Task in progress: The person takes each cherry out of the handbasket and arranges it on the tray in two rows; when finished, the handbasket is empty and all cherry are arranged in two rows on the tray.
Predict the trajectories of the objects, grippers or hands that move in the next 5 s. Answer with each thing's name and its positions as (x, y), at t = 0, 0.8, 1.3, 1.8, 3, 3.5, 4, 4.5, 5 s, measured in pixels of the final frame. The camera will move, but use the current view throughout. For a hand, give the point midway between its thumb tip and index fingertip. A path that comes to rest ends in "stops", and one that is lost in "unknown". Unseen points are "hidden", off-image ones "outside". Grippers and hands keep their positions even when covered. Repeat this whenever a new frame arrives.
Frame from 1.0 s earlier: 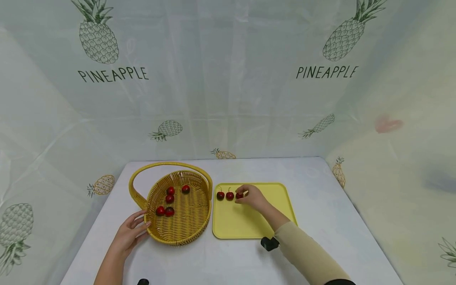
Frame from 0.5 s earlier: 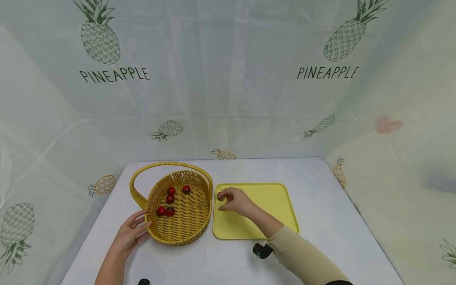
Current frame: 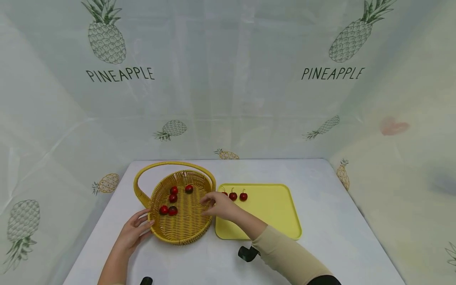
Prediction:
red cherry: (173, 211) (173, 211) (173, 211) (171, 212) (174, 211) (181, 212) (186, 214) (202, 215) (217, 210)
right hand: (199, 214) (177, 215) (172, 216) (169, 216) (171, 216) (175, 213) (183, 216) (199, 218) (215, 214)

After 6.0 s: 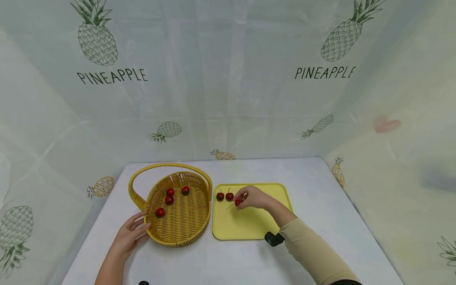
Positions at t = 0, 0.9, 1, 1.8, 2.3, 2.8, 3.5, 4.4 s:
red cherry: (239, 202) (253, 191) (254, 191) (251, 195) stops
right hand: (236, 208) (251, 194) (251, 194) (249, 199) (248, 199) (249, 198) (250, 195) (212, 209)

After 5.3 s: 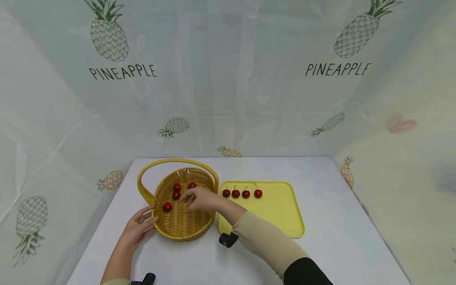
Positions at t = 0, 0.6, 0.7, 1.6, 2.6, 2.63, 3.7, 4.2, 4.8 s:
red cherry: (167, 207) (167, 207) (167, 207) (166, 207) (167, 210) (167, 210) (169, 214) (173, 214) (188, 215)
right hand: (181, 211) (171, 210) (171, 209) (163, 214) (164, 217) (164, 217) (166, 221) (168, 223) (183, 224)

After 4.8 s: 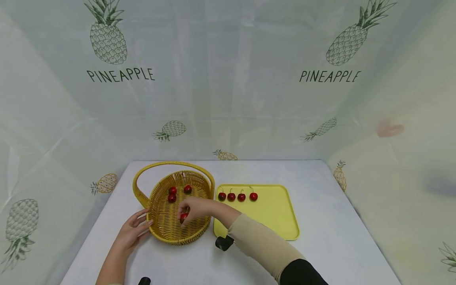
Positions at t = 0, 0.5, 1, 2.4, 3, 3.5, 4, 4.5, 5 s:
red cherry: (184, 218) (196, 214) (206, 212) (225, 212) stops
right hand: (179, 227) (191, 223) (203, 219) (223, 217) stops

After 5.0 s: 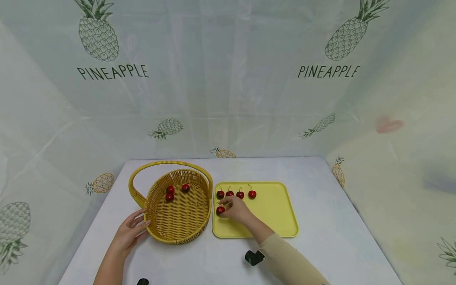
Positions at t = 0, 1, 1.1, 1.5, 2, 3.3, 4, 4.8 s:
right hand: (219, 214) (191, 214) (189, 213) (178, 208) (170, 206) (164, 205) (164, 205) (169, 208)

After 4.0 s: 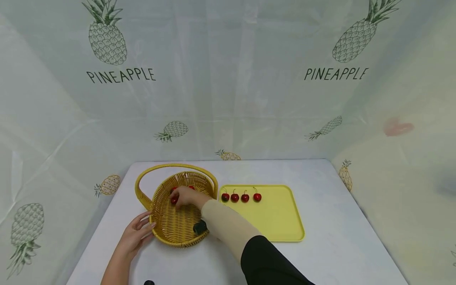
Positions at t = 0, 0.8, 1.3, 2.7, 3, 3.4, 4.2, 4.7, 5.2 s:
red cherry: (174, 200) (179, 204) (187, 209) (220, 212) (229, 210) (233, 210) (238, 211) (236, 214) (236, 214)
right hand: (170, 207) (174, 211) (183, 217) (217, 219) (225, 218) (230, 215) (237, 216) stops

